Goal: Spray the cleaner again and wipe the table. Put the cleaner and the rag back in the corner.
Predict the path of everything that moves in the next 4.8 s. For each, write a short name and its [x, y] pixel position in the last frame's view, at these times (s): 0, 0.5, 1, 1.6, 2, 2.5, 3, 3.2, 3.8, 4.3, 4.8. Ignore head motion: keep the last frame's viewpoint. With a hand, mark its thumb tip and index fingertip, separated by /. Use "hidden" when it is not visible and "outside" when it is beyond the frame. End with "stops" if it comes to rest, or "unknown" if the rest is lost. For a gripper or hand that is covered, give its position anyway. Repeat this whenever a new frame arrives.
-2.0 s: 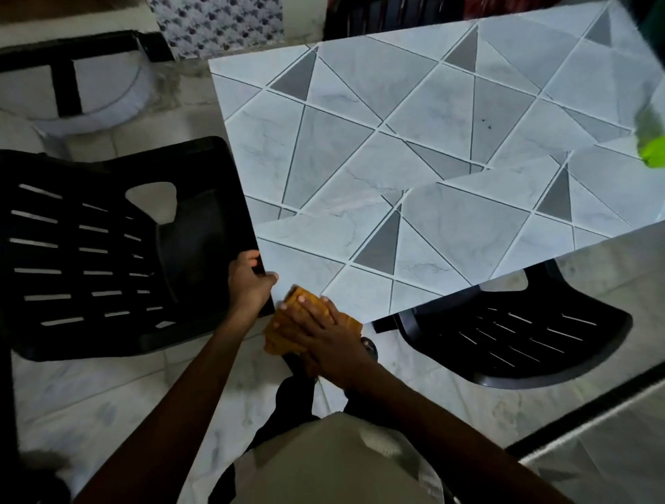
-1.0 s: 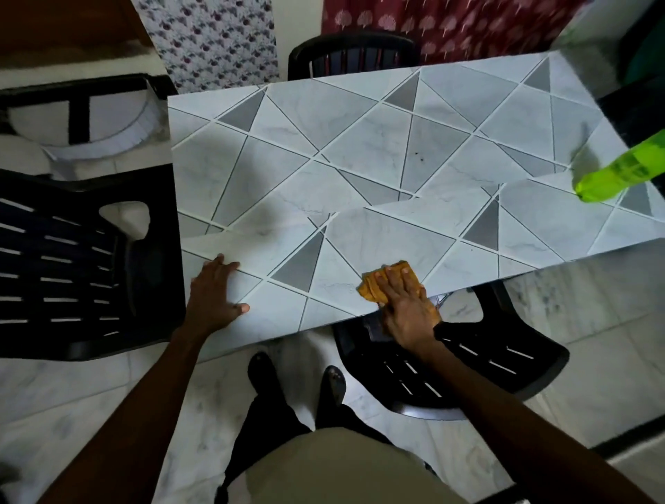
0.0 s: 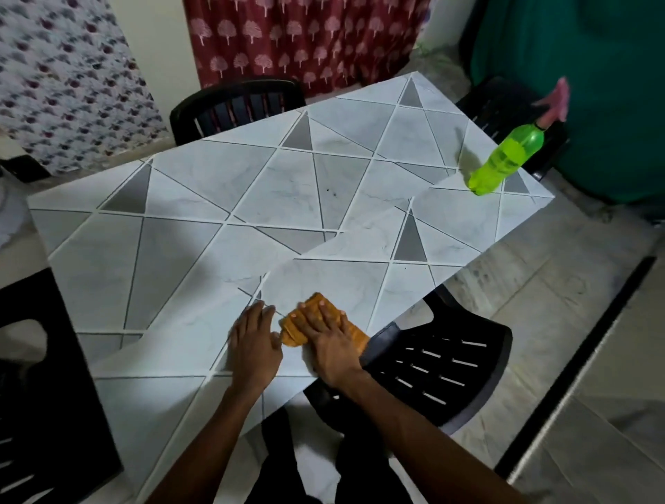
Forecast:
orange cleaning rag: [320, 324] [458, 250] [389, 263] [460, 240] [458, 223] [553, 181] [562, 171] [554, 172] [525, 269] outside outside
green spray bottle with pink trigger: [511, 154] [511, 154] [511, 154] [511, 154] [511, 154] [511, 154] [499, 153] [503, 161] [455, 298] outside outside
left hand: [273, 343]/[272, 313] [351, 321]/[329, 288] [387, 308]/[351, 284] [391, 303]/[376, 280] [436, 269]/[411, 260] [525, 186]/[491, 171] [551, 153]/[532, 132] [560, 156]/[542, 134] [538, 285]/[495, 289] outside outside
right hand: [311, 347]/[295, 310] [445, 260]/[451, 242] [393, 288]/[371, 259] [459, 250]/[447, 228] [463, 247]/[442, 226] [556, 197]/[547, 182] [565, 156]/[553, 161] [556, 168]/[542, 166] [540, 260]/[496, 261] outside outside

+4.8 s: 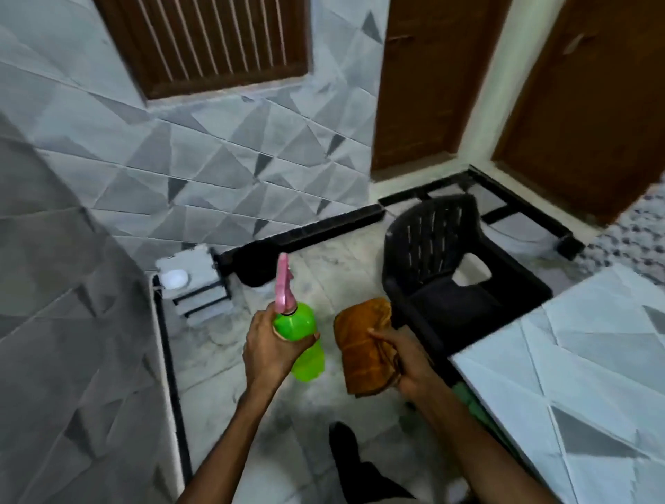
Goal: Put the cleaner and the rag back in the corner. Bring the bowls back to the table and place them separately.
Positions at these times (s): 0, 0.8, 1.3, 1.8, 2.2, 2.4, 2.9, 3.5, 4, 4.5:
orange cleaning rag: [366, 346] [193, 198] [164, 185] [178, 232] [185, 250] [185, 251] stops
green spray bottle with pink trigger: [296, 328] [133, 195] [115, 174] [135, 224] [148, 246] stops
left hand: [318, 336]/[291, 307] [148, 193]/[123, 179] [125, 171]/[106, 161] [143, 223]/[127, 215] [155, 241]/[142, 243] [156, 241]/[144, 240] [159, 242]/[144, 239] [158, 243]/[143, 241] [158, 240]/[147, 242] [155, 258]/[144, 254]
right hand: [367, 334]/[358, 332] [195, 187]/[190, 195] [168, 178]/[169, 182] [182, 229]/[179, 229] [187, 245]/[188, 249] [187, 247]/[187, 250] [197, 248]/[200, 248] [186, 253]/[187, 252] [196, 250]/[193, 249] [190, 256]/[191, 258]

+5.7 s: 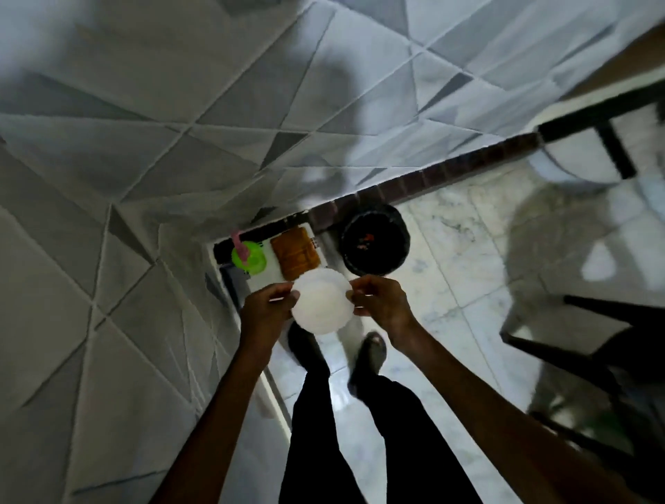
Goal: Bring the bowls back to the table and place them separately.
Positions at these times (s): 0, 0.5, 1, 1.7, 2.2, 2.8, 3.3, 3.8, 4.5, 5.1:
stack of white bowls: [322, 300] outside outside outside outside hidden outside outside outside outside
left hand: [296, 293]/[294, 287] [640, 456]/[646, 442] outside outside outside unknown
right hand: [347, 296]/[350, 290] outside outside outside outside unknown

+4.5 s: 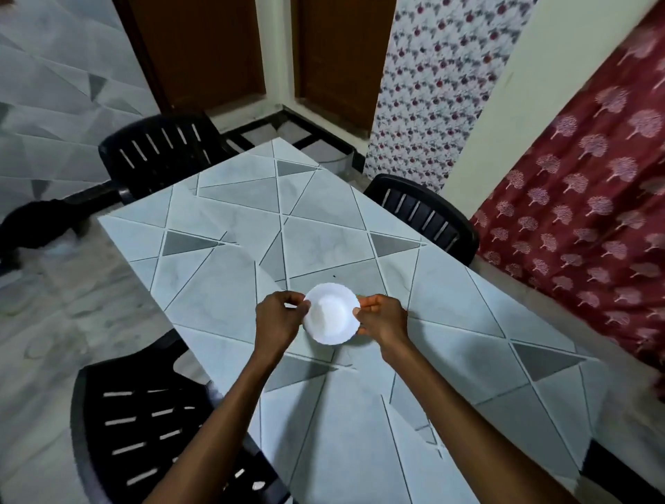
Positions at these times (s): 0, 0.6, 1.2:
stack of white bowls: [331, 313] [316, 268] [321, 257]
left hand: [309, 303]/[309, 305] [297, 266]/[298, 266] [304, 237]/[301, 251]
right hand: [355, 312]/[357, 308] [335, 274]/[335, 269] [342, 263]/[341, 257]

